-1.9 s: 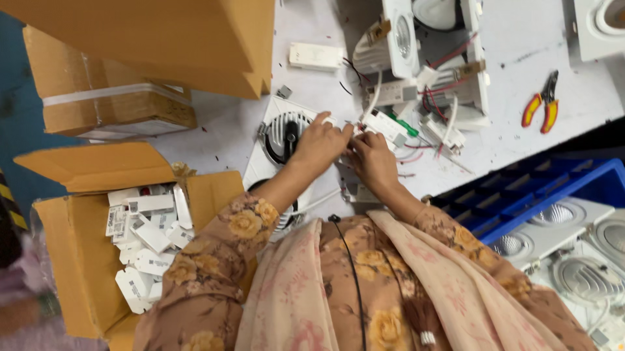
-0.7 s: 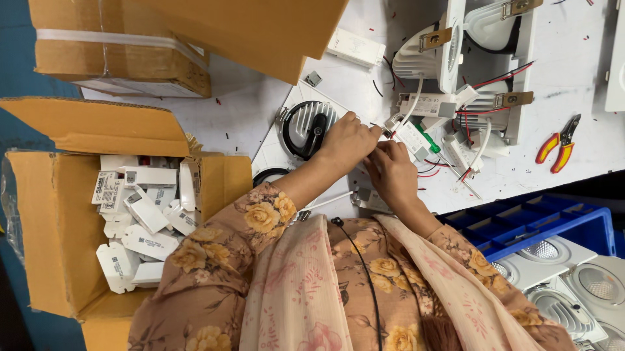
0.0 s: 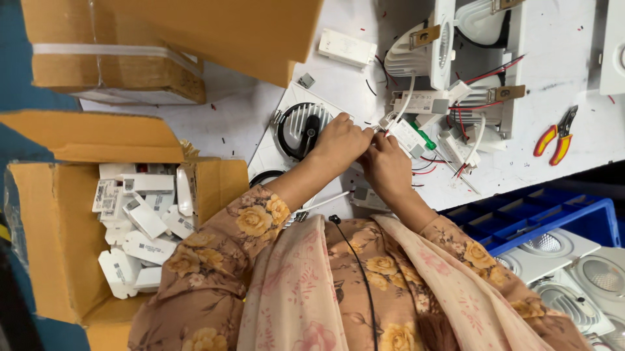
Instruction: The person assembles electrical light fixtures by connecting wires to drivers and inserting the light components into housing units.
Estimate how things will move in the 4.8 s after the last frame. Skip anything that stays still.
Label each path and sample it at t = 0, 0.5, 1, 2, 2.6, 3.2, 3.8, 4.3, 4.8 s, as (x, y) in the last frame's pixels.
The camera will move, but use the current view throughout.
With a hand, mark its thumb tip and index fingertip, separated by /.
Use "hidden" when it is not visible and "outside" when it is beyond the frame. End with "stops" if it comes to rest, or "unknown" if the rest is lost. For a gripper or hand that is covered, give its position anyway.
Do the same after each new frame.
white twin downlight fixture: (295, 156) (295, 156) (295, 156) (295, 156) (295, 156) (295, 156) (273, 153) (289, 152) (317, 172)
white and grey LED driver: hidden hidden (380, 147) (380, 150) (378, 146) (381, 165) (381, 165) (381, 165) hidden
left hand: (358, 141)/(360, 137) (355, 145)/(357, 139) (351, 156)/(367, 133) (357, 150)/(354, 138) (357, 147)/(358, 133) (284, 138)/(273, 115) (265, 146)/(245, 126) (273, 130)/(268, 118) (304, 153)/(305, 143)
right hand: (360, 157)/(365, 151) (362, 159)/(366, 149) (357, 157)/(369, 143) (359, 146)/(361, 147) (356, 141)/(365, 143) (411, 171)/(405, 169) (330, 179)/(333, 166) (330, 171)/(333, 157) (375, 182)/(368, 181)

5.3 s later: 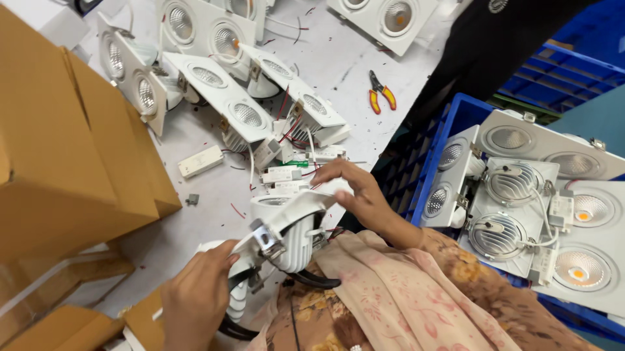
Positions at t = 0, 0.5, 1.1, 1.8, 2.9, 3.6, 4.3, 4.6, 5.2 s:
white twin downlight fixture: (273, 234) (259, 249) (265, 255) (271, 229) (287, 188) (313, 198) (300, 211) (301, 206) (290, 194)
left hand: (230, 257)/(231, 244) (243, 254)/(255, 235) (263, 281)/(280, 253) (285, 260)/(296, 245) (285, 217)/(271, 206) (302, 223)/(294, 209) (258, 174)/(241, 178) (267, 158)/(254, 145) (244, 154)/(236, 145)
right hand: (332, 194)/(321, 185) (323, 216)/(311, 205) (307, 187)/(294, 217) (298, 213)/(276, 216) (307, 202)/(310, 164) (327, 170)/(325, 162) (319, 188)/(317, 170) (321, 185)/(317, 171) (319, 200)/(314, 184)

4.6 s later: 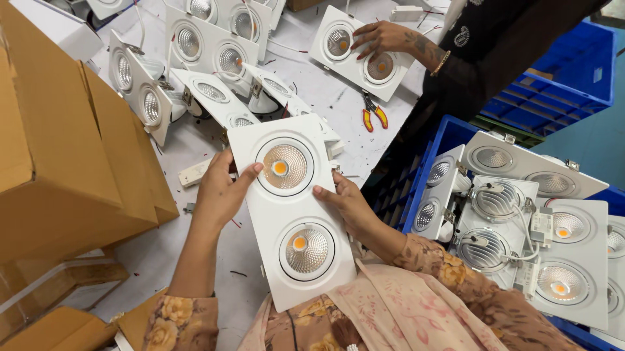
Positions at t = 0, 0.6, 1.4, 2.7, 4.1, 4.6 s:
white twin downlight fixture: (294, 210) (283, 198) (381, 105) (364, 161) hidden hidden
left hand: (261, 162)/(248, 149) (238, 158)/(231, 150) (212, 256)/(218, 249) (271, 262)/(274, 269) (269, 255)/(272, 257) (293, 267)/(295, 268)
right hand: (314, 189)/(311, 175) (312, 204)/(308, 188) (409, 116)/(407, 108) (388, 161)/(383, 159) (450, 78)/(439, 73) (327, 144)/(328, 138)

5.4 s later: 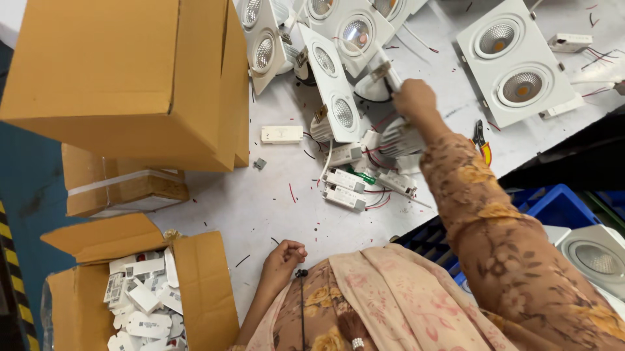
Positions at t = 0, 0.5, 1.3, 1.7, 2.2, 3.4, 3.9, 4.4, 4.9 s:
white twin downlight fixture: (395, 109) (424, 99) (331, 156) (278, 213) (287, 215) (273, 216) (267, 221) (270, 218) (270, 208)
plain white LED driver: (412, 163) (419, 158) (425, 156) stops
left hand: (300, 250)/(302, 249) (302, 248)/(302, 246) (314, 174)/(304, 159) (258, 211)/(252, 210) (269, 213)/(264, 213) (254, 225)/(248, 228) (252, 218)/(247, 220) (257, 210)/(249, 208) (273, 204)/(252, 192)
right hand: (393, 95)/(405, 96) (429, 81)/(441, 86) (359, 147)/(353, 150) (323, 190)/(327, 185) (303, 206)/(300, 153) (317, 208)/(319, 162) (337, 184)/(331, 175) (335, 191)/(327, 188) (367, 215)/(364, 205)

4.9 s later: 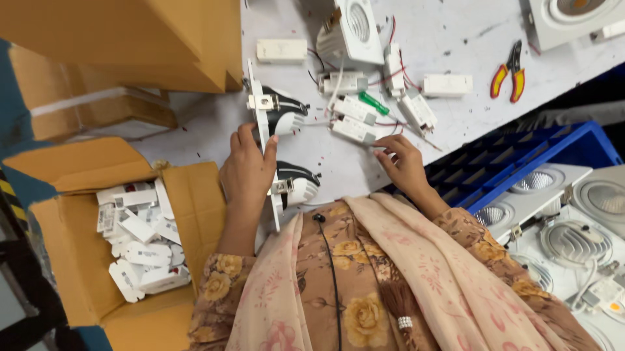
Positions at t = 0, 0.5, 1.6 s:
white twin downlight fixture: (271, 146) (294, 133) (249, 154)
left hand: (276, 140)/(252, 127) (368, 202)/(368, 188) (247, 225)/(248, 222)
right hand: (377, 154)/(374, 144) (341, 205)/(338, 194) (325, 194)/(324, 188)

